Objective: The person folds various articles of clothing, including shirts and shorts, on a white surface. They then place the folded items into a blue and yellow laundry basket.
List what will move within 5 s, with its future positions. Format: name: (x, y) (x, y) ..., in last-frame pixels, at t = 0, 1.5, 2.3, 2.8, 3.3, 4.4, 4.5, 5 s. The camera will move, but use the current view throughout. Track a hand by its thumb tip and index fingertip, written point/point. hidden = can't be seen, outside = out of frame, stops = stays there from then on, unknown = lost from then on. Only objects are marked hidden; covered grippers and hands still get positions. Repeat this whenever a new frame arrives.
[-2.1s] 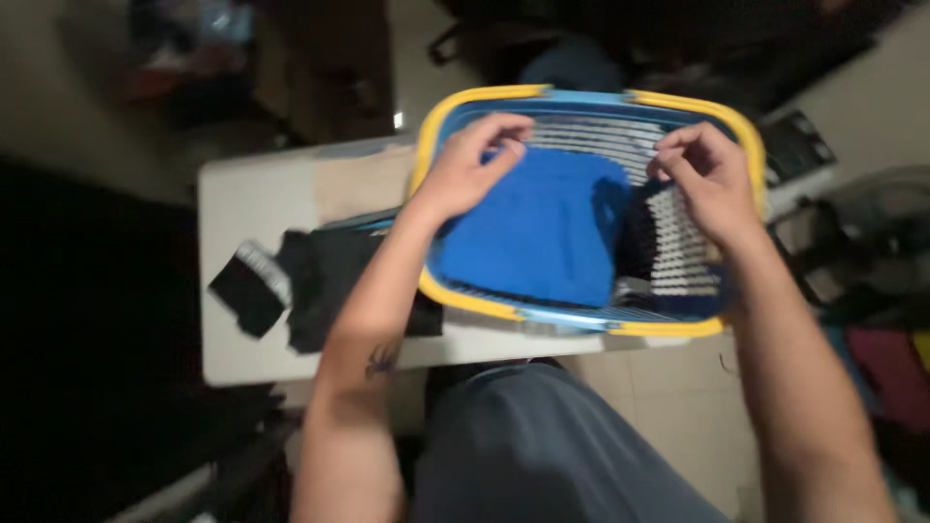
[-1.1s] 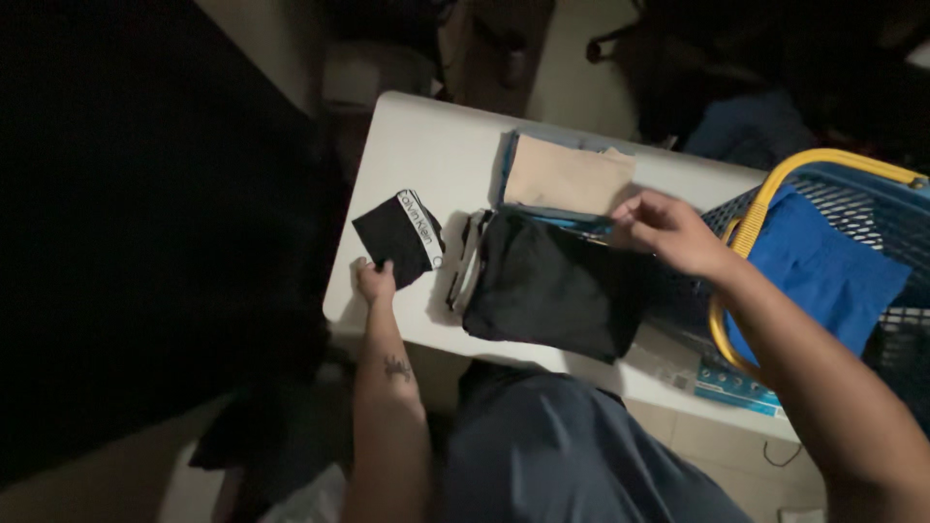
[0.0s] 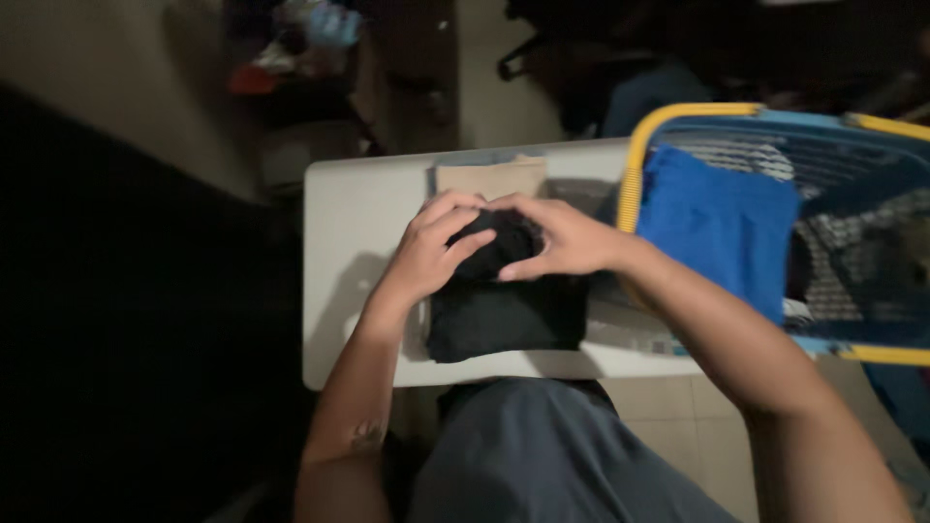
black underwear with white lettered waistband: (494, 244) (801, 301) (778, 321) (809, 295) (838, 293) stops
folded beige garment: (491, 180) (491, 180) (491, 180) (491, 180) (491, 180) (509, 188) (512, 185) (607, 149)
left hand: (487, 235)/(482, 215) (832, 275)/(846, 243) (782, 328)/(806, 276) (824, 310)/(821, 256) (584, 143)/(579, 126) (508, 214)/(505, 185) (507, 206)/(507, 185) (583, 156)/(615, 145)
right hand: (511, 270)/(494, 210) outside outside (917, 215)/outside (877, 200)/(894, 171) (591, 211)/(601, 195) (596, 209)/(607, 195) (638, 170)/(675, 94)

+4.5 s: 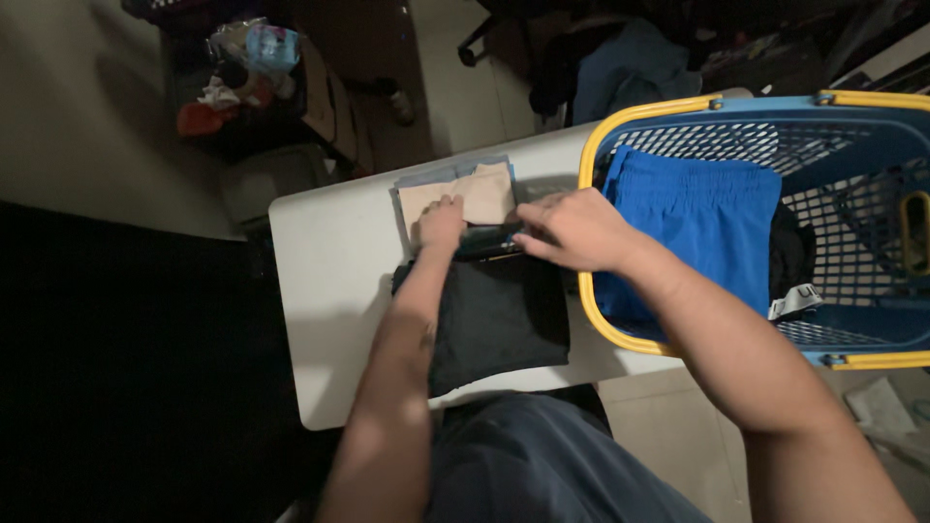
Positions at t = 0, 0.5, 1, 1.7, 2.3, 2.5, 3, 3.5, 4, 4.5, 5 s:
folded beige garment: (461, 200) (528, 180) (744, 222) (718, 228) (737, 199) (733, 193) (746, 199) (777, 215) stops
folded gray garment: (448, 171) (448, 171) (448, 171) (448, 171) (448, 171) (448, 171) (448, 171) (448, 171) (448, 171) (434, 215) (461, 203)
left hand: (459, 223)/(455, 201) (494, 192)/(522, 177) (730, 190)/(738, 153) (723, 190)/(711, 183) (770, 248)/(769, 207) (762, 244)/(760, 208) (760, 266)/(784, 238) (459, 135)/(463, 125) (447, 257)/(433, 219) (448, 240)/(451, 226) (441, 205)/(466, 197)
right hand: (519, 243)/(529, 224) (545, 204)/(561, 128) (750, 212)/(755, 182) (876, 179)/(900, 159) (880, 182)/(904, 162) (881, 184)/(907, 163) (866, 181)/(890, 161) (677, 209)/(682, 180) (497, 225)/(509, 207) (487, 227)/(503, 208) (499, 222)/(496, 184)

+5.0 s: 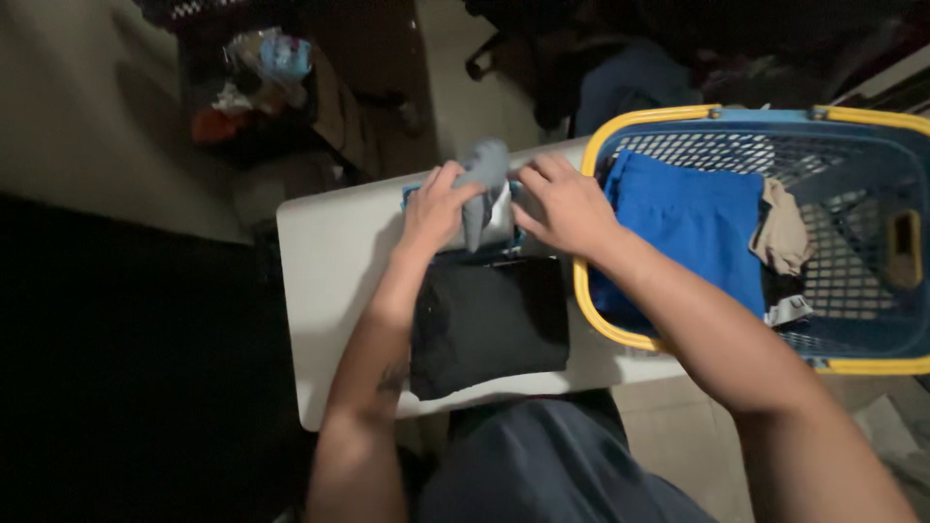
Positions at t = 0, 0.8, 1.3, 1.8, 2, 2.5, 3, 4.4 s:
folded gray garment: (481, 186) (891, 174) (778, 264) (803, 277) (834, 296) (772, 281) (782, 267) (782, 267)
left hand: (456, 197)/(481, 190) (744, 180)/(744, 128) (735, 250)/(709, 205) (744, 262)/(718, 240) (823, 273)/(810, 228) (757, 315)/(778, 241) (728, 246)/(743, 189) (473, 233)/(465, 214)
right hand: (514, 211)/(513, 174) (841, 153)/(845, 108) (877, 160)/(896, 144) (857, 169)/(890, 141) (856, 171)/(889, 144) (862, 175)/(893, 148) (842, 177)/(858, 163) (512, 248)/(517, 228)

